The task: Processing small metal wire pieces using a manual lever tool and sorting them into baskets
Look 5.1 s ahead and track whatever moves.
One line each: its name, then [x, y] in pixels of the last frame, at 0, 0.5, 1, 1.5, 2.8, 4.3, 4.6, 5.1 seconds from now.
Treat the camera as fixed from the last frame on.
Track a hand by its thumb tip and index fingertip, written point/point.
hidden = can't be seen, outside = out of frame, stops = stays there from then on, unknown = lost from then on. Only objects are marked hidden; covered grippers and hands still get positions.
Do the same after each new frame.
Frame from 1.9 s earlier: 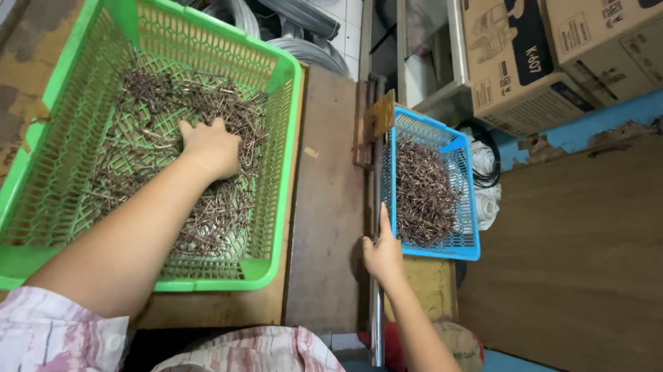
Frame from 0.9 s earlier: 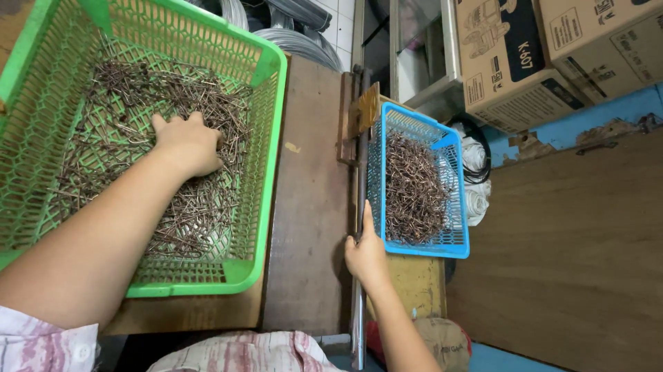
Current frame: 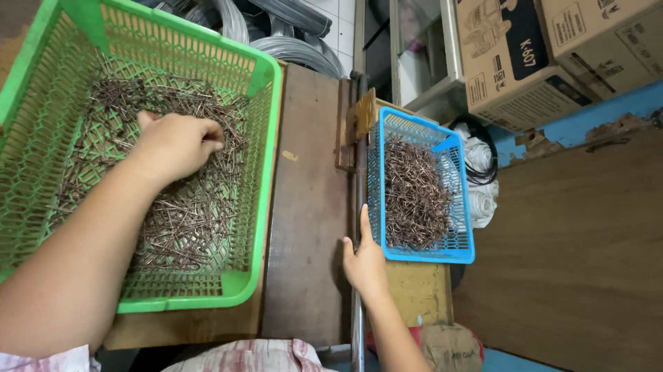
long steel lever handle: [358, 205] [358, 204] [356, 204] [358, 201] [357, 204] [360, 211] [372, 198] [367, 202]
bent copper wire piece: hidden hidden hidden [227, 129] [264, 165] [320, 139] [322, 128] [334, 135]
left hand: [216, 145]/[219, 142] [220, 109]/[218, 117] [225, 145]/[228, 114] [240, 133]/[235, 129] [243, 159]/[255, 146] [299, 133]/[303, 139] [306, 130]/[308, 126] [328, 138]/[332, 132]
right hand: [346, 241]/[365, 203] [344, 241]/[363, 203] [343, 242]/[362, 203] [346, 239]/[365, 201] [339, 238]/[361, 202] [351, 246]/[365, 204] [363, 238]/[376, 193] [360, 244]/[373, 199]

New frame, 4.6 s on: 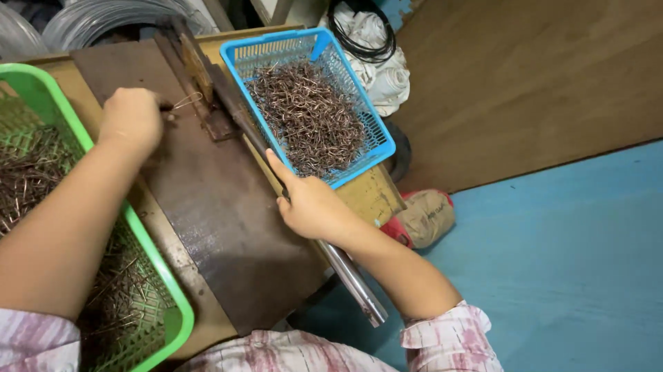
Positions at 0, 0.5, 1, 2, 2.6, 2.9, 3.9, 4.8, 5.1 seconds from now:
long steel lever handle: [266, 157] [263, 164] [260, 170] [262, 167] [261, 165] [259, 163] [266, 174] [254, 170] [257, 169]
bent copper wire piece: [185, 101] [203, 101] [217, 94] [209, 97] hidden hidden hidden [198, 97] [202, 96]
left hand: [169, 115]/[170, 109] [198, 109]/[198, 100] [199, 105]/[200, 96] [309, 167]/[309, 135] [310, 170]/[307, 142] [310, 167]/[308, 138] [262, 128]/[241, 106] [191, 105]/[189, 97] [193, 105]/[192, 100]
right hand: [280, 200]/[268, 149] [280, 207]/[269, 157] [276, 213]/[267, 165] [272, 210]/[285, 196] [272, 205]/[283, 205] [274, 203]/[283, 205] [277, 207]/[282, 188] [263, 215]/[262, 170] [266, 215]/[265, 169]

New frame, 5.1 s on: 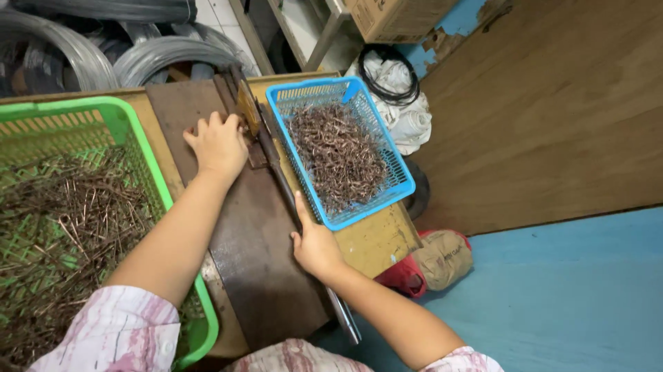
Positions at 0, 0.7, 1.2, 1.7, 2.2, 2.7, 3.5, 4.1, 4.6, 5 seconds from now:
long steel lever handle: [288, 193] [302, 195] [307, 196] [294, 201] [292, 196] [293, 196] [295, 192] [295, 186] [298, 190] [300, 188]
bent copper wire piece: [247, 126] [249, 138] [260, 144] [276, 147] hidden hidden hidden hidden hidden hidden
left hand: [237, 133]/[237, 129] [242, 142]/[242, 138] [248, 159]/[244, 159] [262, 161]/[259, 154] [210, 193]/[195, 195] [282, 207]/[235, 122] [154, 228]/[66, 201] [162, 238]/[89, 206] [163, 232]/[109, 213] [128, 217]/[97, 204]
right hand: [292, 237]/[296, 194] [301, 235]/[312, 176] [306, 236]/[321, 179] [300, 240]/[308, 200] [301, 235]/[307, 198] [302, 237]/[307, 200] [298, 231]/[303, 189] [299, 226]/[303, 185] [300, 226]/[305, 186] [302, 224]/[309, 185]

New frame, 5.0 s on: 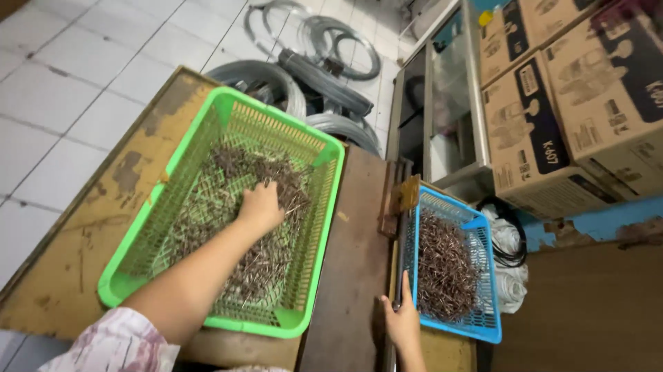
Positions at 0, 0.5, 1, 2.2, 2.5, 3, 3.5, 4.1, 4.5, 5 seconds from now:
left hand: [284, 211]/[275, 192] [298, 207]/[294, 200] [285, 166]/[298, 176] [294, 188]/[301, 177] [292, 193]/[304, 169] [305, 198]/[305, 169] [294, 194]/[277, 183] [290, 231]/[283, 210] [288, 216]/[286, 216] [295, 204]/[300, 184]

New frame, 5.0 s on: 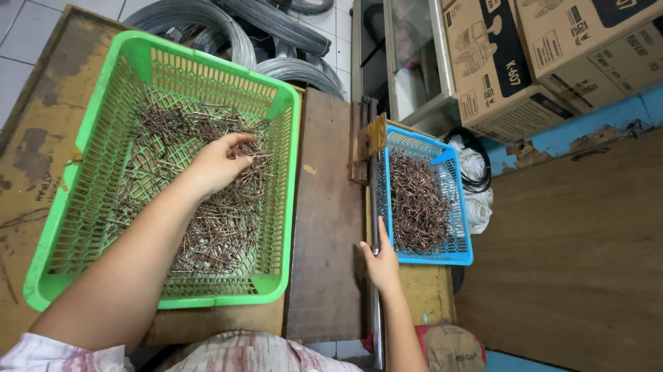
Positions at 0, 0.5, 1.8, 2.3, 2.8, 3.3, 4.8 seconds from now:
long steel lever handle: [374, 217] [373, 220] [385, 226] [388, 221] [381, 219] [377, 220] [367, 216]
bent copper wire piece: [250, 152] [252, 131] [342, 154] [347, 156] [363, 158] [364, 158] hidden
left hand: [249, 163]/[251, 140] [243, 143]/[244, 144] [329, 158]/[329, 153] [335, 156]/[339, 152] [345, 157]/[347, 153] [345, 158]/[347, 155] [409, 237]/[418, 216]
right hand: [362, 245]/[379, 218] [362, 245]/[379, 217] [379, 255]/[393, 219] [382, 253]/[392, 215] [375, 254]/[384, 218] [371, 255]/[382, 218] [359, 257]/[366, 253]

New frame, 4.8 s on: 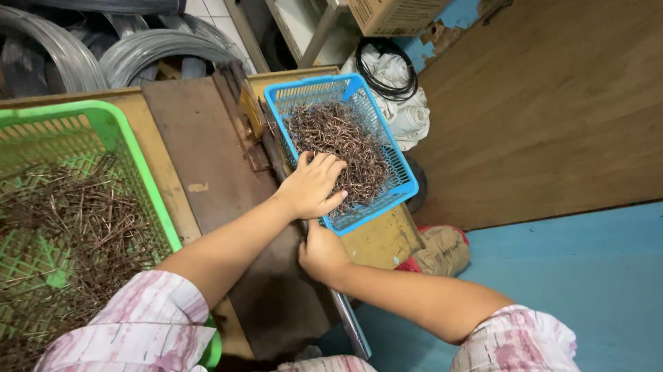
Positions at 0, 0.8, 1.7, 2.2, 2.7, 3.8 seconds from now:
long steel lever handle: [291, 193] [292, 192] [293, 202] [296, 205] [298, 206] [302, 211]
bent copper wire piece: hidden hidden [250, 135] [247, 134] [246, 135] [280, 171]
left hand: [344, 196]/[344, 167] [341, 196]/[341, 168] [221, 107]/[202, 98] [241, 134]/[235, 136] [240, 135]/[236, 136] [270, 186]/[269, 177]
right hand: [303, 239]/[310, 230] [303, 242]/[309, 228] [305, 241]/[308, 228] [302, 243]/[304, 201] [308, 248]/[306, 200] [307, 255]/[312, 207]

